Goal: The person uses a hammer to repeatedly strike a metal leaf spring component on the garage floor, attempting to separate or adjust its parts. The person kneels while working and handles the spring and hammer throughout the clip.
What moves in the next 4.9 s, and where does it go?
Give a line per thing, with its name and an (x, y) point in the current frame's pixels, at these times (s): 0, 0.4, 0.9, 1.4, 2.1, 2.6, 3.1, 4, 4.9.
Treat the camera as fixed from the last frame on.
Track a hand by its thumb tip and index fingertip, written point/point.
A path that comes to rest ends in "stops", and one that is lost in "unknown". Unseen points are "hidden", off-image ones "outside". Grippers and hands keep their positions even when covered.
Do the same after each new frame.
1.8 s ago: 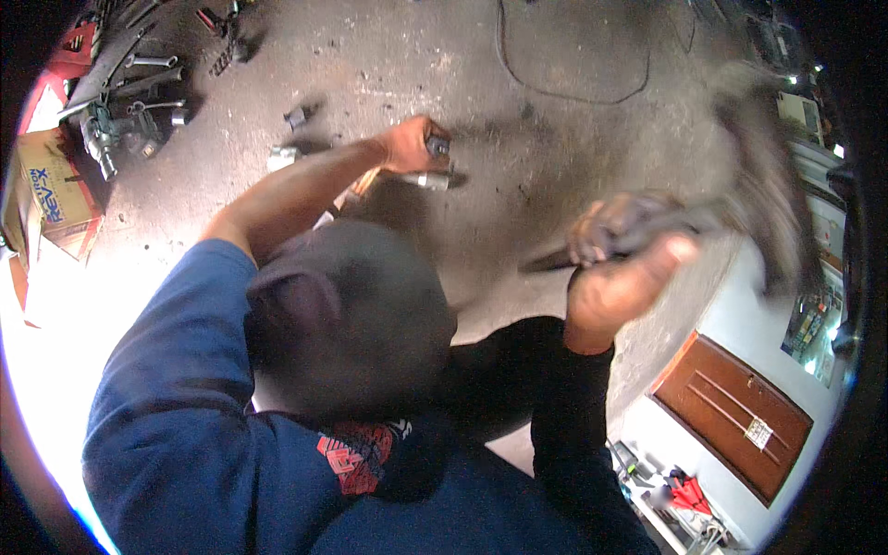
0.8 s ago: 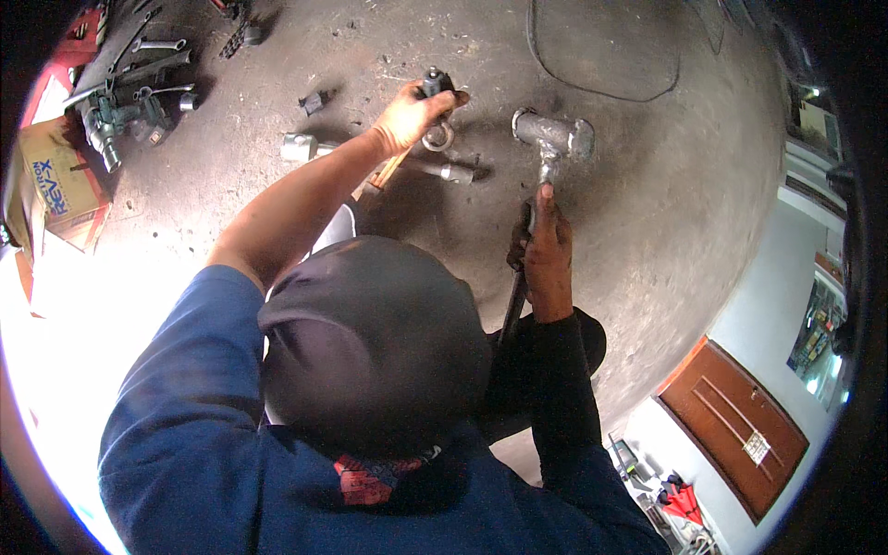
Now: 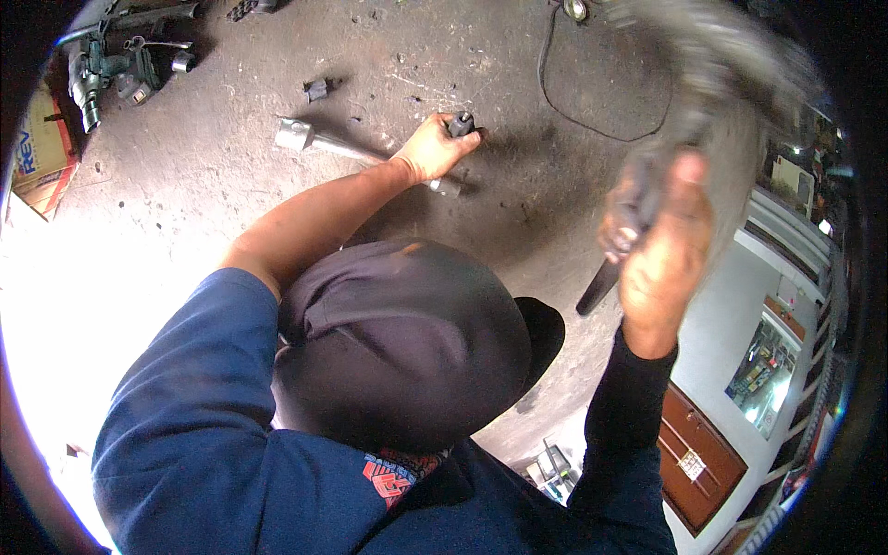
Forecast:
steel hammer: (683, 139) (545, 164) (556, 156) (543, 164) (634, 146) (514, 168) (528, 172) (604, 143) (576, 149)
dark-handled screwdriver: (459, 128) (460, 138) (467, 147) (474, 174) (451, 126) (466, 143) (468, 148) (463, 129) (469, 157)
left hand: (477, 140)/(460, 140) (475, 147)/(463, 146) (476, 158)/(468, 153) (479, 179)/(476, 154) (467, 141)/(456, 145) (478, 154)/(469, 153) (475, 163)/(472, 161) (477, 146)/(468, 141) (481, 174)/(474, 172)
right hand: (682, 157)/(635, 197) (536, 168)/(544, 209) (552, 161)/(557, 195) (530, 167)/(536, 184) (631, 159)/(615, 201) (516, 170)/(533, 188) (535, 172)/(539, 200) (601, 170)/(588, 210) (581, 179)/(577, 231)

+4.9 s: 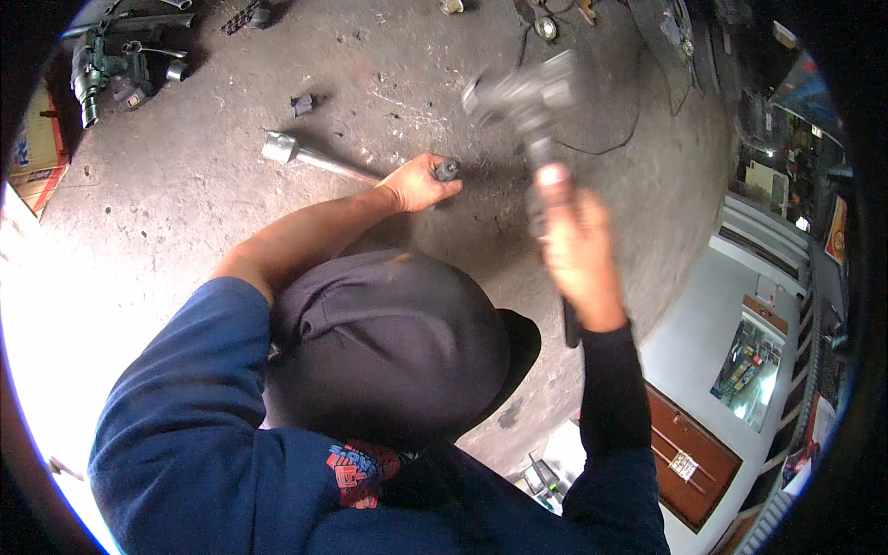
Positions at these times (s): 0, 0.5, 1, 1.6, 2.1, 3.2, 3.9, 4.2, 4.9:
steel hammer: (544, 153) (497, 210) (538, 210) (493, 183) (662, 147) (494, 198) (545, 182) (709, 232) (574, 223)
dark-handled screwdriver: (445, 171) (458, 230) (442, 138) (442, 165) (451, 167) (449, 168) (461, 181) (460, 173) (484, 210)
left hand: (457, 186)/(450, 185) (454, 210)/(462, 187) (458, 163)/(444, 160) (452, 188)/(444, 180) (470, 183)/(462, 183) (465, 191)/(463, 179) (477, 196)/(470, 186) (472, 197)/(464, 186) (496, 228)/(479, 204)
right hand: (549, 179)/(549, 229) (493, 206)/(498, 227) (535, 218)/(526, 254) (490, 199)/(496, 223) (650, 157)/(626, 187) (510, 203)/(522, 218) (543, 185)/(535, 219) (661, 223)/(614, 215) (569, 237)/(563, 260)

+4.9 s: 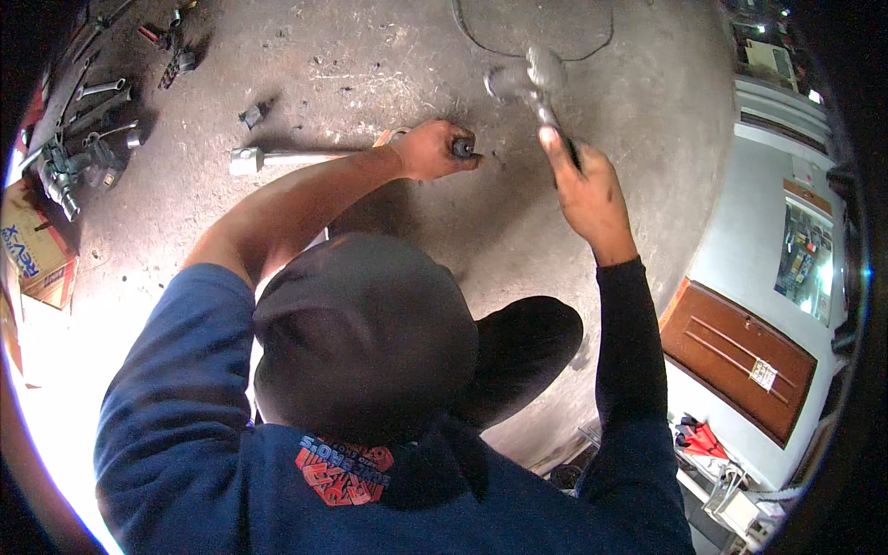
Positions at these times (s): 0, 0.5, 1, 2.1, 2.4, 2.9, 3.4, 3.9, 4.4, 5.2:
steel hammer: (549, 121) (541, 168) (573, 179) (583, 232) (512, 188) (522, 188) (515, 203) (488, 191) (643, 178) (648, 250)
dark-handled screwdriver: (461, 146) (424, 108) (450, 177) (441, 155) (441, 152) (437, 153) (439, 131) (430, 154) (441, 78) (434, 140)
left hand: (478, 159)/(456, 142) (455, 128)/(439, 127) (468, 189)/(448, 174) (461, 167)/(445, 160) (457, 163)/(442, 154) (453, 160)/(445, 147) (454, 145)/(446, 132) (439, 164)/(435, 149) (476, 103)/(441, 110) (452, 158)/(436, 150)
right hand: (545, 137)/(557, 168) (535, 187)/(548, 204) (573, 187)/(545, 207) (576, 245)/(535, 240) (510, 201)/(491, 214) (504, 209)/(498, 210) (494, 190)/(496, 192) (479, 198)/(472, 205) (609, 193)/(597, 167) (639, 271)/(589, 230)

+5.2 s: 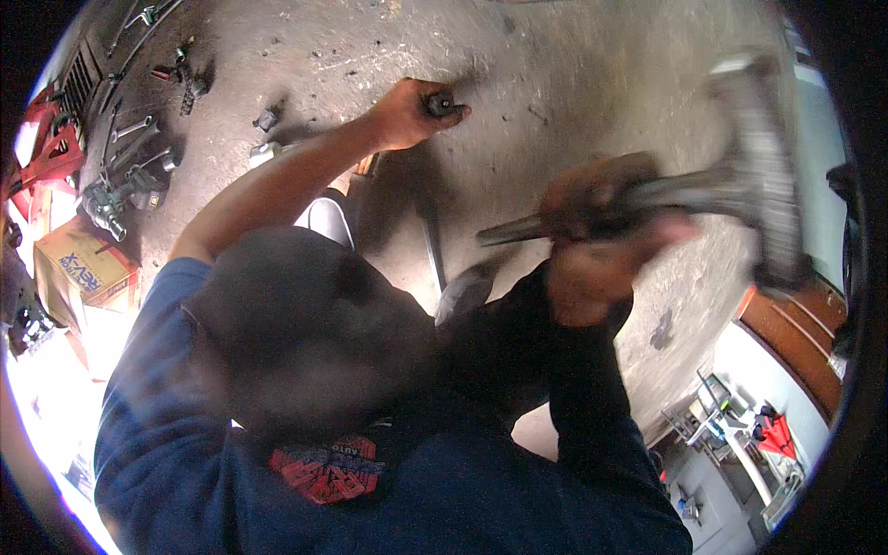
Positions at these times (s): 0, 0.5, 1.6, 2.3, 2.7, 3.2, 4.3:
steel hammer: (687, 194) (787, 212) (817, 238) (456, 124) (516, 121) (502, 151) (491, 149)
dark-handled screwdriver: (440, 104) (443, 100) (437, 98) (424, 94) (404, 113) (383, 108) (318, 105)
long steel bar with socket end: (434, 253) (434, 253) (434, 253) (434, 253) (434, 253) (434, 253) (429, 232)
left hand: (462, 119)/(447, 113) (457, 116)/(449, 106) (454, 111)/(444, 97) (436, 126)/(429, 113) (425, 122)/(413, 116) (415, 112)/(403, 111) (358, 116)/(351, 94)
right hand: (673, 229)/(598, 173) (800, 261)/(717, 180) (842, 313)/(784, 215) (446, 127)/(474, 139) (503, 116)/(515, 140) (485, 151)/(503, 169) (423, 199)/(442, 191)

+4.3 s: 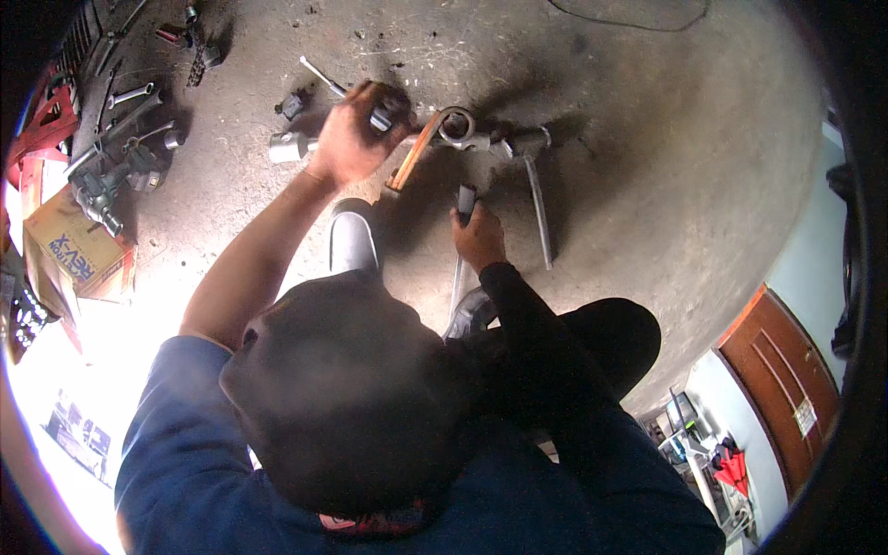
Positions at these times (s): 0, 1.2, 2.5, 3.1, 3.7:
steel hammer: (531, 171) (531, 166) (639, 182) hidden hidden
dark-handled screwdriver: (358, 101) (327, 81) stops
long steel bar with socket end: (461, 257) (515, 132) hidden hidden hidden
left hand: (408, 127)/(402, 98) outside outside outside outside
right hand: (453, 211)/(473, 203) (524, 193)/(544, 190) (653, 221)/(649, 237) unknown

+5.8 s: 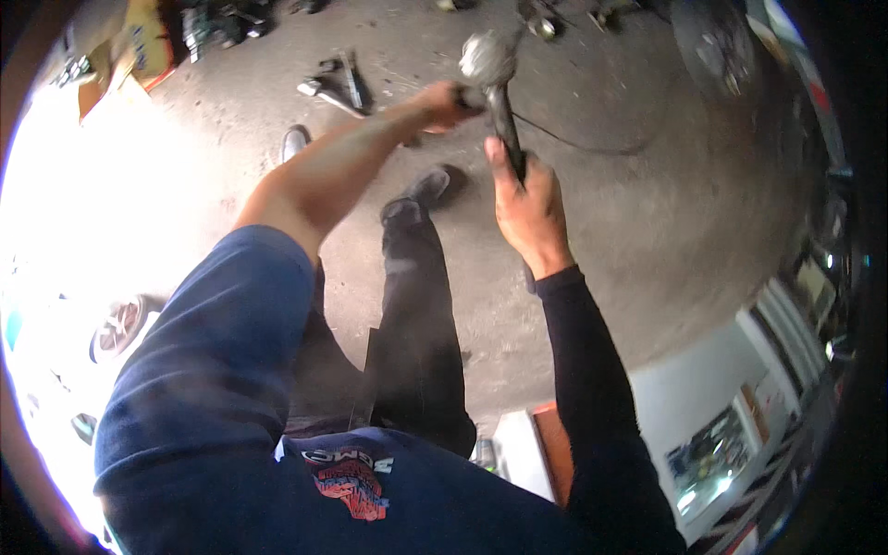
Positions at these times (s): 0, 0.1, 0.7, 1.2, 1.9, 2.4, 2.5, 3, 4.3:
steel hammer: (505, 125) (528, 126) (540, 225) (503, 222) (468, 187) (464, 183) (464, 184) (466, 190) (425, 178)
long steel bar with socket end: (458, 101) (459, 101) (409, 96) (412, 96) (273, 176) (277, 177) (275, 172) (277, 177) (295, 162)
orange leaf spring: (343, 141) (343, 141) (343, 141) (343, 141) (343, 141) (303, 151) (308, 148) (308, 147) (293, 156)
left hand: (473, 116)/(462, 107) (476, 113)/(461, 106) (445, 106)/(421, 115) (441, 104)/(423, 106) (305, 172)/(296, 160) (305, 175)/(301, 173) (305, 175)/(301, 173) (305, 175)/(300, 172) (323, 155)/(318, 148)
right hand: (491, 147)/(503, 181) (528, 151)/(535, 191) (530, 237)/(534, 273) (492, 236)/(509, 268) (460, 200)/(482, 213) (460, 191)/(475, 203) (458, 191)/(473, 204) (459, 200)/(471, 213) (425, 167)/(422, 186)

